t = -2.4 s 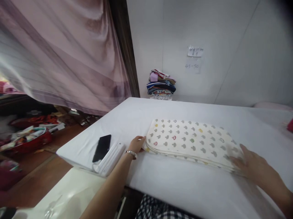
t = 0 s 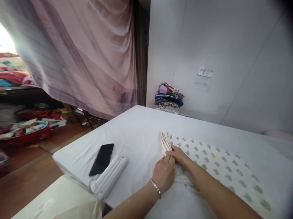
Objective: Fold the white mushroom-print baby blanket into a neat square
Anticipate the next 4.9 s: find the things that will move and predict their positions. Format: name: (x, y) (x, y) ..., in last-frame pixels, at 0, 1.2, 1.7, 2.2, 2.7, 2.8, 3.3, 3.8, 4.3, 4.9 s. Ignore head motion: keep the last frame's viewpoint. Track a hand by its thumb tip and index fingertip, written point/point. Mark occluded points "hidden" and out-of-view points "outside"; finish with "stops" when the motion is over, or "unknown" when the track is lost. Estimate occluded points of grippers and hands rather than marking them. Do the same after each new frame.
white mushroom-print baby blanket: (207, 165) (203, 164) (198, 161) (195, 162) (194, 159) (194, 158) (195, 158) (194, 160) (200, 161) (202, 163)
right hand: (166, 153)/(166, 151) (150, 174)/(156, 158) (175, 159)/(173, 159) (238, 158)/(236, 154) (246, 173)/(244, 168) (244, 176)/(240, 163) (245, 178)/(236, 165) (248, 168)/(246, 167) (249, 182)/(245, 172) (229, 194)/(221, 191)

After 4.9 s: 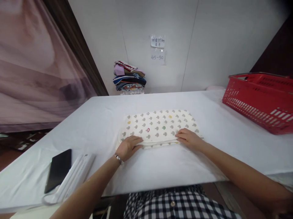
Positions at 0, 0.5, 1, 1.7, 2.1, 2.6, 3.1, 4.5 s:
left hand: (142, 145)/(144, 141) (141, 138)/(138, 145) (141, 135)/(137, 142) (140, 143)/(144, 144) (143, 147)/(147, 144) (146, 146)/(146, 144) (143, 145)/(144, 147) (139, 148)/(144, 143)
right hand: (178, 138)/(175, 139) (178, 140)/(176, 140) (176, 141)/(176, 139) (181, 137)/(177, 139) (180, 140)/(177, 141) (179, 139)/(176, 141) (178, 141)/(176, 142) (185, 141)/(179, 138)

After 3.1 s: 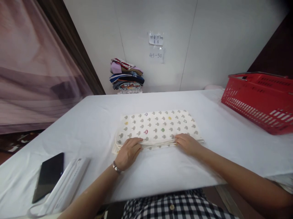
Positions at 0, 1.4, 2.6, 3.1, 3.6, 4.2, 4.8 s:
left hand: (141, 148)/(142, 150) (137, 151)/(142, 146) (135, 152)/(140, 144) (127, 153)/(130, 145) (122, 148)/(126, 147) (136, 122)/(130, 117) (127, 118)/(123, 121)
right hand: (178, 143)/(175, 144) (185, 143)/(179, 140) (204, 140)/(198, 137) (204, 143)/(197, 138) (178, 137)/(177, 128) (167, 119)/(168, 113) (176, 113)/(178, 111)

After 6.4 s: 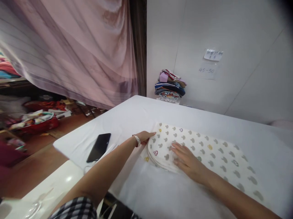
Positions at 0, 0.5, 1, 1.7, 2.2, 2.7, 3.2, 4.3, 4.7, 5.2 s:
white mushroom-print baby blanket: (195, 153) (196, 158) (199, 156) (193, 152) (192, 152) (190, 150) (190, 149) (185, 149) (186, 151) (188, 151)
left hand: (158, 134)/(154, 139) (154, 146)/(150, 147) (164, 137)/(160, 140) (157, 135)/(154, 140) (169, 140)/(167, 134) (181, 152)/(182, 147) (181, 151)/(182, 147) (196, 151)/(193, 142) stops
right hand: (176, 160)/(171, 147) (152, 176)/(152, 154) (170, 138)/(164, 136) (191, 144)/(188, 139) (243, 160)/(242, 162) (237, 157)/(241, 147) (226, 162)/(218, 146) (234, 146)/(229, 141) (236, 146)/(229, 142) (240, 147)/(238, 149)

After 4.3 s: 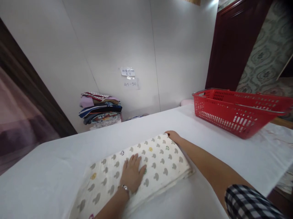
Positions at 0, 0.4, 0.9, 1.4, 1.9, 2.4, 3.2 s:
left hand: (144, 166)/(140, 157) (144, 167)/(141, 158) (145, 166)/(141, 157) (145, 165)/(142, 156) (150, 192)/(149, 174) (152, 204)/(150, 178) (104, 194)/(98, 183)
right hand: (167, 137)/(164, 134) (168, 135)/(165, 135) (169, 135)/(170, 137) (181, 158)/(182, 152) (187, 163)/(194, 171) (190, 168)/(195, 171) (170, 172)/(169, 158)

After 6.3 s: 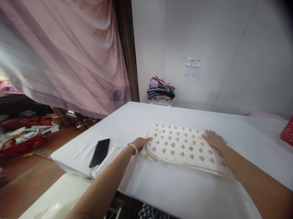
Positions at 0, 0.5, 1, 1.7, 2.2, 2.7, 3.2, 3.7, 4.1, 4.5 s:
left hand: (152, 140)/(148, 145) (150, 147)/(148, 146) (159, 142)/(156, 134) (163, 137)/(157, 129) (166, 130)/(162, 124) (166, 127)/(162, 123) (152, 135)/(147, 135) (149, 143)/(147, 142) (151, 145)/(149, 144) (152, 144)/(149, 146)
right hand: (203, 135)/(205, 130) (162, 172)/(158, 154) (162, 164)/(159, 148) (207, 139)/(211, 133) (205, 134)/(209, 129) (204, 132)/(206, 128) (233, 153)/(234, 151) (235, 163)/(235, 165) (238, 167)/(235, 163) (229, 160)/(230, 153)

